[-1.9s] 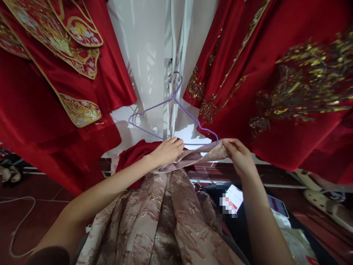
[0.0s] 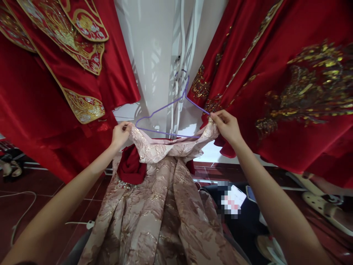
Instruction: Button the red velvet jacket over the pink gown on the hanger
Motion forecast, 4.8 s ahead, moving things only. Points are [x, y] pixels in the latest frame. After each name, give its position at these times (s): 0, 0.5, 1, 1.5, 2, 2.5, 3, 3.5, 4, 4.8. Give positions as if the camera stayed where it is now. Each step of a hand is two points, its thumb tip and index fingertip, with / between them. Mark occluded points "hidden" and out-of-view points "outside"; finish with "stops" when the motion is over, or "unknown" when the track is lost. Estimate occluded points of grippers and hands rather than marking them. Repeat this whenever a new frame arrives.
pink brocade gown: [163, 195] [163, 196] [163, 197] [167, 199] [163, 212] stops
red velvet jacket: [132, 165] [132, 165] [129, 154] [161, 138] [164, 132] [159, 134] [176, 124] [179, 127] [176, 129] [175, 123]
left hand: [131, 126]/[133, 126] [143, 116]/[146, 116] [131, 131]/[131, 134] [176, 94]/[177, 99] [165, 109]/[164, 114] [162, 109]/[160, 115] [164, 115]/[160, 117] [165, 116]/[162, 119] [167, 117]/[166, 117] [179, 139]/[179, 137]

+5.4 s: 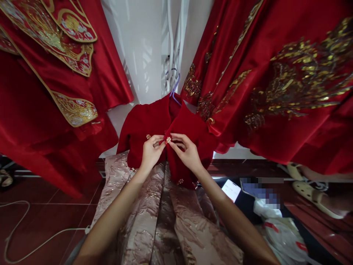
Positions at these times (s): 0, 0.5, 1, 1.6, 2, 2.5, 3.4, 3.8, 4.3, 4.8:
left hand: [167, 143]/[166, 140] [166, 142]/[167, 140] [171, 142]/[174, 141] [169, 142]/[168, 144] [173, 142]/[174, 142] [175, 155]/[175, 139] [149, 149]/[148, 152] [154, 155]/[156, 165] [155, 154]/[151, 151] [150, 142]/[144, 137]
right hand: [172, 145]/[171, 136] [171, 141]/[172, 138] [176, 138]/[175, 133] [174, 141]/[174, 132] [175, 139]/[174, 129] [184, 150]/[189, 137] [169, 157]/[169, 156] [162, 163]/[167, 154] [162, 164]/[162, 157] [169, 157]/[170, 152]

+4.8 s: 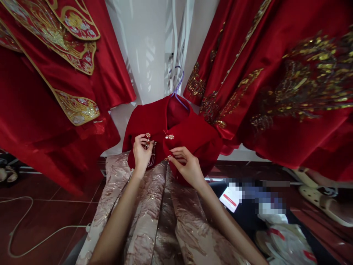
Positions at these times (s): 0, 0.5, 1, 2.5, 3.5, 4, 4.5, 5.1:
left hand: [152, 142]/[145, 137] [146, 138]/[149, 138] [150, 141]/[149, 136] [157, 162]/[145, 148] unknown
right hand: [171, 158]/[172, 153] [158, 140]/[159, 137] [155, 138]/[156, 135] [169, 162]/[170, 153] [162, 171]/[164, 166] [167, 168]/[173, 166] [156, 168]/[160, 167] [157, 163]/[154, 164]

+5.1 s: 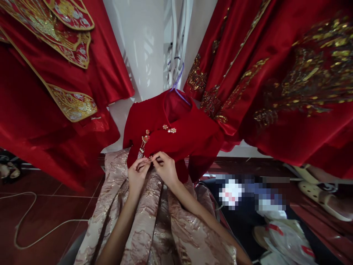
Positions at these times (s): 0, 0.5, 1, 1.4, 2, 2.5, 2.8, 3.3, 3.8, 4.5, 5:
left hand: [151, 164]/[148, 160] [149, 164]/[147, 160] [149, 165]/[145, 160] [141, 163]/[139, 160] [150, 165]/[147, 160] [151, 166]/[150, 163] [151, 165]/[149, 161] [151, 166]/[150, 164] [150, 166]/[149, 165] [149, 142]/[151, 141] [150, 140]/[153, 137]
right hand: [155, 160]/[153, 161] [154, 161]/[151, 162] [152, 164]/[151, 162] [164, 159]/[165, 158] [161, 162]/[159, 158] [156, 167]/[155, 160] [156, 167]/[155, 160] [156, 168]/[154, 162] [155, 169]/[153, 163] [166, 169]/[165, 163] [166, 170]/[164, 164]

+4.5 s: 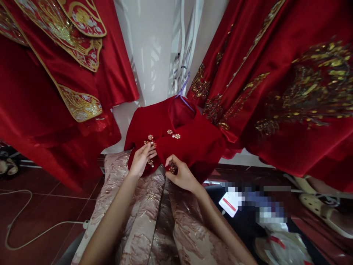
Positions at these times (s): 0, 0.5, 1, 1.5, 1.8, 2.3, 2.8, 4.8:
pink brocade gown: [159, 213] [159, 213] [159, 213] [159, 213] [159, 213] [159, 213] [159, 213] [165, 195]
red velvet jacket: [175, 138] [176, 138] [175, 138] [177, 138] [176, 138] [178, 139] [180, 141] [129, 167]
left hand: [152, 145]/[154, 144] [153, 143]/[156, 141] [155, 145]/[156, 141] [158, 143]/[159, 140] [162, 138]/[165, 140] [176, 138]/[175, 139] [175, 132]/[176, 135] [135, 138]/[134, 125]
right hand: [168, 173]/[167, 166] [168, 174]/[166, 168] [168, 174]/[166, 168] [175, 170]/[173, 164] [177, 176]/[176, 170] [196, 178]/[196, 173] [203, 156]/[195, 147] [220, 122]/[217, 120]

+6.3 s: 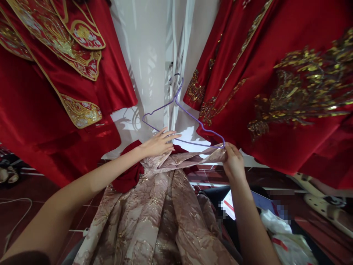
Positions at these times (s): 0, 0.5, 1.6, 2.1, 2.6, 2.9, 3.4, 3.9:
pink brocade gown: [162, 205] [161, 205] [162, 200] [160, 197] [160, 196] [161, 196] [160, 197] [159, 199]
left hand: [172, 151]/[172, 149] [173, 155]/[170, 154] [152, 131]/[151, 135] [133, 129]/[132, 134] [133, 122]/[135, 125] [134, 117]/[137, 121] [139, 120]/[139, 121] [130, 142]/[128, 139]
right hand: [226, 145]/[225, 145] [228, 142]/[226, 143] [206, 115]/[207, 118] [206, 114]/[208, 117] [206, 114]/[207, 117] stops

